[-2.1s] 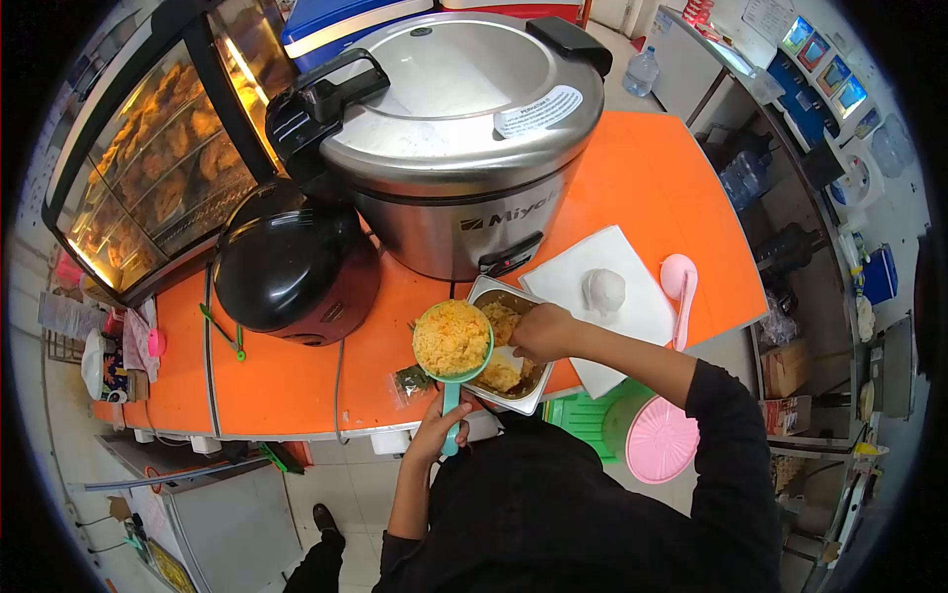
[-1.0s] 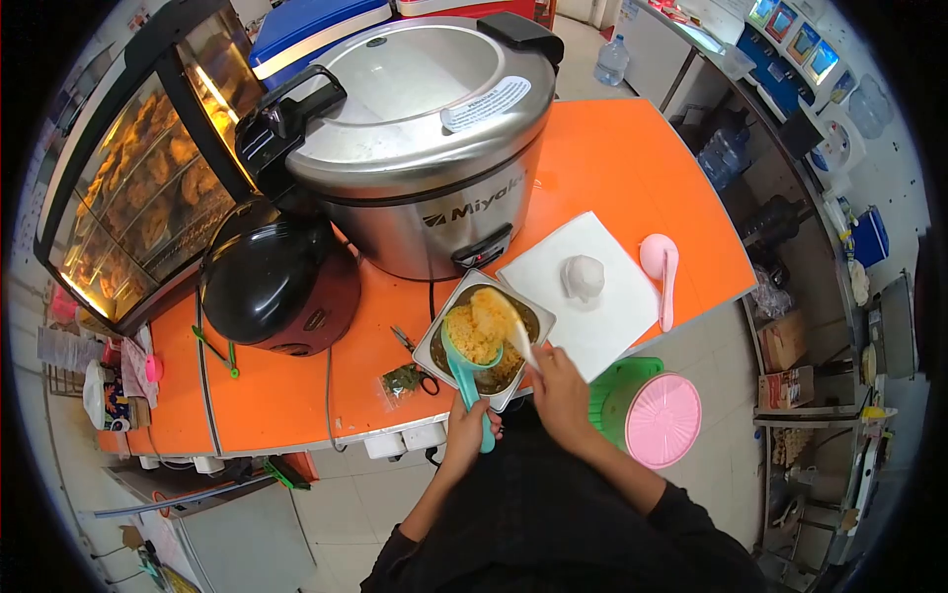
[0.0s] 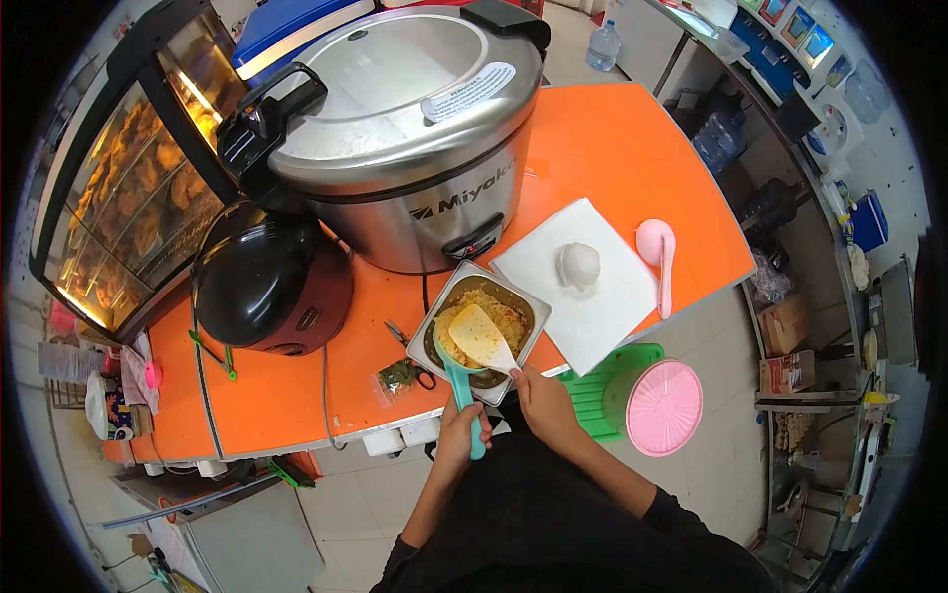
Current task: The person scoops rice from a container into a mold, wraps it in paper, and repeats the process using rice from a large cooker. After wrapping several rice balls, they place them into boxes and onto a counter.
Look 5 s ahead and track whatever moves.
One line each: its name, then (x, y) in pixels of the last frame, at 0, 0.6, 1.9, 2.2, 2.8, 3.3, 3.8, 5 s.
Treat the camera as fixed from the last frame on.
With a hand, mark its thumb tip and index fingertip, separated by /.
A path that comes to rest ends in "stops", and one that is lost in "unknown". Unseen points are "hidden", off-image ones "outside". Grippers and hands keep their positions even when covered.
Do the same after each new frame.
teal rice mold scoop: (461, 353) (462, 353) (452, 349) (453, 337) (476, 359) (466, 350) (463, 345) (482, 340)
white rice paddle: (481, 338) (488, 321) (474, 338) (514, 329) (498, 314) (486, 323) (485, 329) (477, 352)
left hand: (477, 403)/(475, 397) (468, 402)/(466, 398) (475, 393)/(472, 391) (475, 384)/(473, 384) (470, 414)/(472, 411) (469, 400)/(469, 399) (475, 393)/(475, 390) (496, 406)/(495, 392)
right hand: (514, 372)/(525, 385) (522, 350)/(539, 359) (506, 375)/(515, 393) (537, 361)/(526, 391) (536, 336)/(538, 372) (530, 353)/(528, 372) (520, 367)/(524, 384) (558, 263)/(579, 235)

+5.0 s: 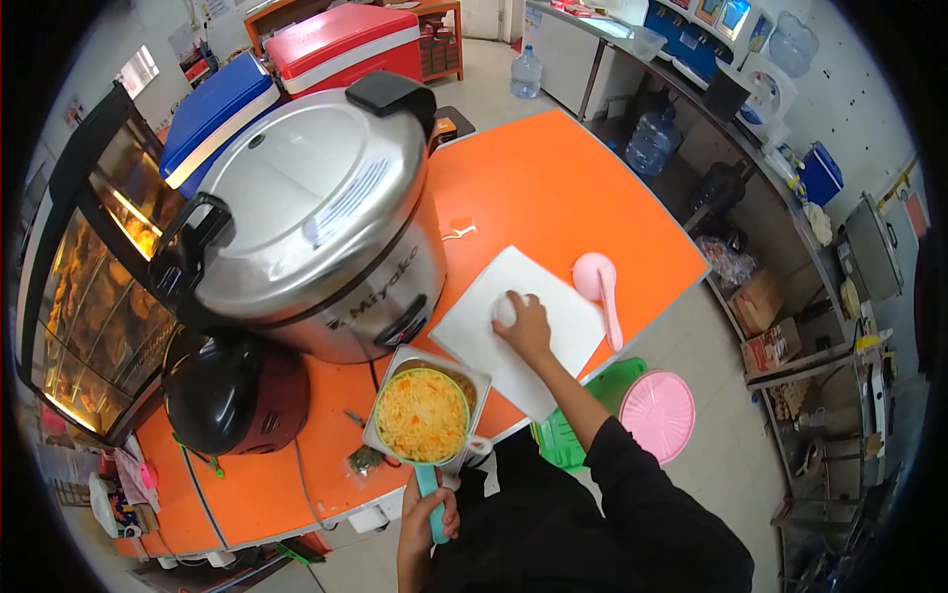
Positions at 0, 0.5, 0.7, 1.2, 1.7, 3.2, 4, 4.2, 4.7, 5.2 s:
teal rice mold scoop: (422, 425) (525, 358) (535, 338) (548, 309) (531, 319) (426, 412) stops
paper-wrapped rice ball: (507, 310) (577, 243) stops
pink rice mold scoop: (597, 285) (637, 283) (643, 288) stops
white paper rice wrapper: (508, 338) (508, 338) (508, 338) (517, 328) (533, 343) (542, 339) (532, 327) (532, 327) (547, 343) (544, 342)
left hand: (440, 488)/(440, 474) (557, 395)/(555, 394) (564, 369)/(562, 369) (543, 365)/(501, 341) (540, 372)/(487, 331) (533, 405)/(524, 382) (577, 344)/(555, 319) (580, 332)/(545, 316) (549, 360)/(525, 347) (529, 368)/(526, 360)
right hand: (494, 326)/(510, 293) (570, 252)/(580, 229) (574, 277)/(573, 268) (562, 299)/(558, 312) (550, 320)/(557, 309) (607, 367)/(597, 360) (515, 297)/(509, 280) (520, 299)/(515, 290) (555, 348)/(544, 328) (576, 333)/(572, 306)

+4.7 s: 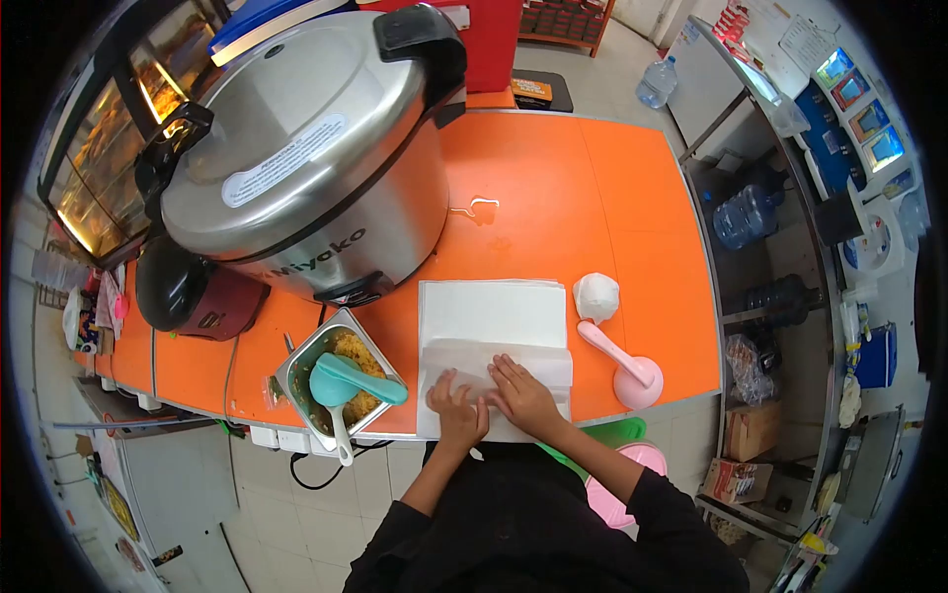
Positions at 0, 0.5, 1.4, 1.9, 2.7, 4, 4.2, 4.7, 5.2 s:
teal rice mold scoop: (344, 380) (344, 380) (344, 380) (344, 380) (344, 380) (355, 359) (373, 375) (372, 395) (380, 380)
white rice paddle: (341, 434) (341, 434) (341, 434) (341, 434) (341, 434) (290, 369) (302, 372) (309, 358) (315, 370)
white paper rice wrapper: (495, 378) (498, 373) (500, 369) (512, 371) (641, 310) stops
left hand: (483, 399)/(462, 375) (463, 392)/(465, 382) (483, 394)/(466, 358) (490, 385)/(488, 353) (349, 464)/(329, 437) (291, 376)/(288, 362) (302, 376)/(300, 360) (307, 363)/(307, 346) (316, 373)/(312, 362)
right hand: (495, 392)/(493, 366) (530, 386)/(540, 357) (520, 383)/(526, 354) (524, 381)/(532, 346) (473, 342)/(466, 325) (358, 354)/(353, 342) (380, 372)/(385, 362) (361, 381)/(379, 373) (391, 398)/(391, 377)

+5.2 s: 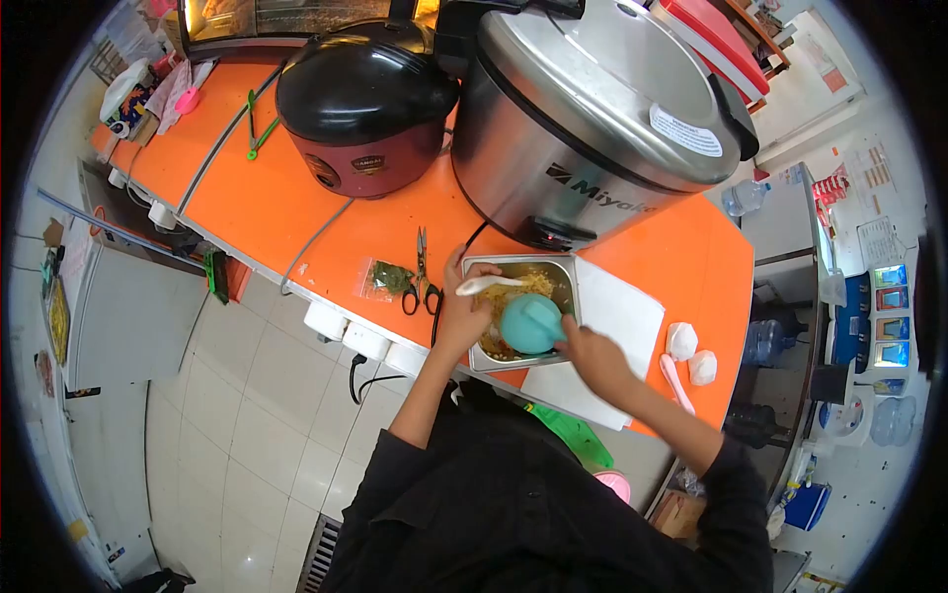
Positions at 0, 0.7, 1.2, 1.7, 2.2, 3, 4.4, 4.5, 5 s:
teal rice mold scoop: (532, 323) (545, 316) (575, 318) (593, 324) (616, 326) (603, 339) (531, 322) (544, 316) (543, 349)
white rice paddle: (487, 283) (479, 317) (508, 294) (533, 315) (553, 300) (548, 305) (548, 282) (548, 281) (582, 297)
steel pan of yellow rice: (518, 311) (525, 309) (525, 309) (537, 320) (546, 319) (556, 320) (585, 323) (585, 323) (614, 333)
left hand: (489, 287)/(496, 275) (463, 327)/(464, 311) (498, 300)/(514, 282) (526, 318)/(544, 300) (546, 309)/(562, 297) (535, 306)/(555, 298) (555, 286)/(560, 282) (553, 284)/(557, 280) (580, 290)/(579, 289)
right hand: (560, 346)/(570, 327) (581, 339)/(589, 333) (619, 353)/(616, 344) (635, 358)/(632, 350) (650, 366)/(647, 358) (641, 381)/(638, 369) (570, 352)/(556, 320) (585, 339)/(581, 308) (582, 360)/(583, 359)

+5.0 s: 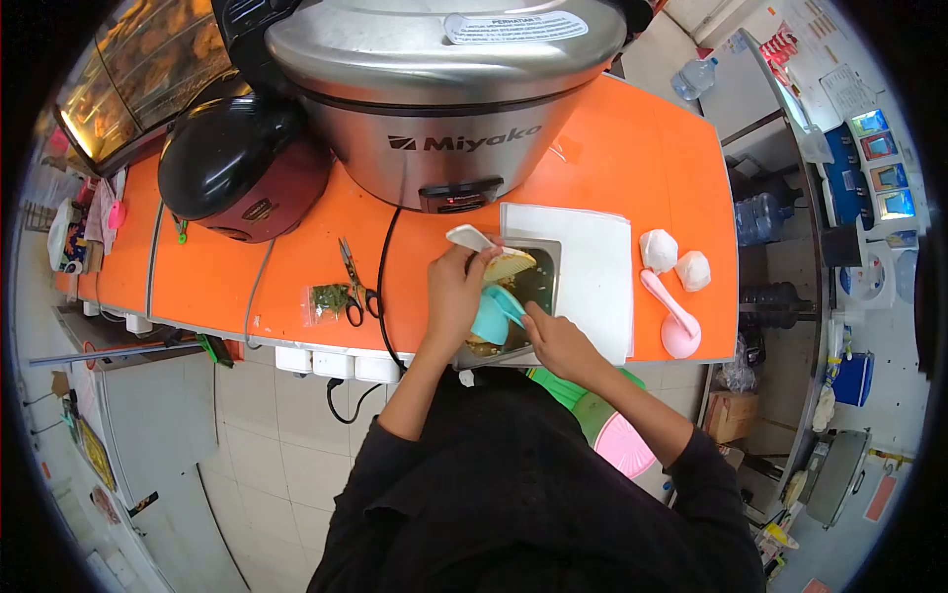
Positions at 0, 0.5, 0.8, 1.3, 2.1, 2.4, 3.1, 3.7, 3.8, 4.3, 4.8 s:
teal rice mold scoop: (495, 314) (496, 307) (522, 299) (538, 264) (448, 275) (444, 284) (447, 311) (446, 306) (446, 302) (447, 298) (455, 297)
white rice paddle: (493, 256) (448, 262) (449, 305) (473, 317) (477, 321) (478, 321) (467, 303) (469, 291) (466, 299) (513, 281) (472, 297)
steel pan of yellow rice: (507, 301) (490, 302) (465, 309) (547, 348) stops
molded yellow rice portion: hidden (489, 317) (512, 299) (545, 249) (458, 263) (450, 278) (453, 293) (459, 297) (457, 292) (458, 290) (466, 284)
left hand: (490, 250)/(491, 247) (443, 251)/(444, 249) (435, 304)/(442, 279) (496, 391)/(494, 390) (456, 363)/(457, 362) (448, 372)/(450, 369) (453, 374)/(449, 379) (425, 363)/(423, 366) (430, 361)/(429, 364) (444, 365)/(441, 372) (460, 365)/(457, 375)
right hand: (531, 317)/(536, 314) (526, 277)/(549, 279) (561, 296)/(566, 331) (542, 313)/(512, 341) (456, 333)/(478, 304) (506, 331)/(509, 311) (501, 346)/(508, 353) (517, 315)/(532, 325) (516, 330)/(527, 339) (539, 322)/(525, 339) (511, 347)/(518, 363)

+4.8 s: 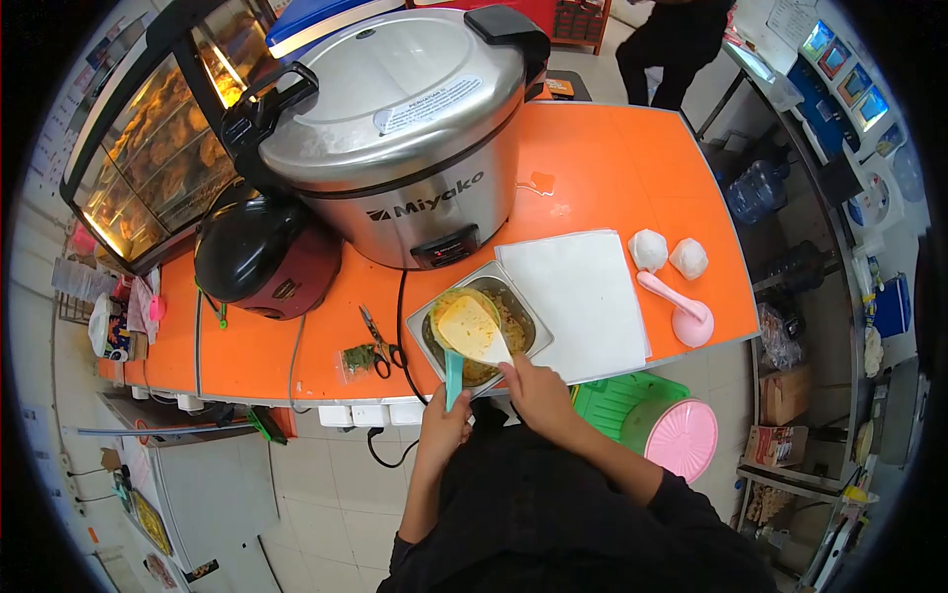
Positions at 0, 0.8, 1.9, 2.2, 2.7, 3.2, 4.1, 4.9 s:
teal rice mold scoop: (458, 334) (423, 340) (585, 290) (574, 301) (434, 332) (456, 313) stops
white rice paddle: (474, 332) (489, 337) (493, 307) stops
steel pan of yellow rice: (480, 328) (483, 328) (497, 303) stops
molded yellow rice portion: (458, 317) (423, 330) hidden hidden (576, 301) (576, 301) (580, 321) (577, 298)
left hand: (467, 388)/(467, 398) (434, 404)/(433, 403) (546, 384)/(540, 360) (559, 363)/(548, 338) (530, 352)/(527, 331) (556, 370)/(557, 358) (523, 372)/(530, 352) (608, 351)/(595, 315)
right hand: (507, 364)/(520, 378) (515, 335)/(527, 325) (607, 286)/(620, 290) (595, 315)/(607, 306) (453, 335)/(449, 323) (591, 366)/(591, 353) (629, 378)/(625, 365) (572, 276)/(568, 254)

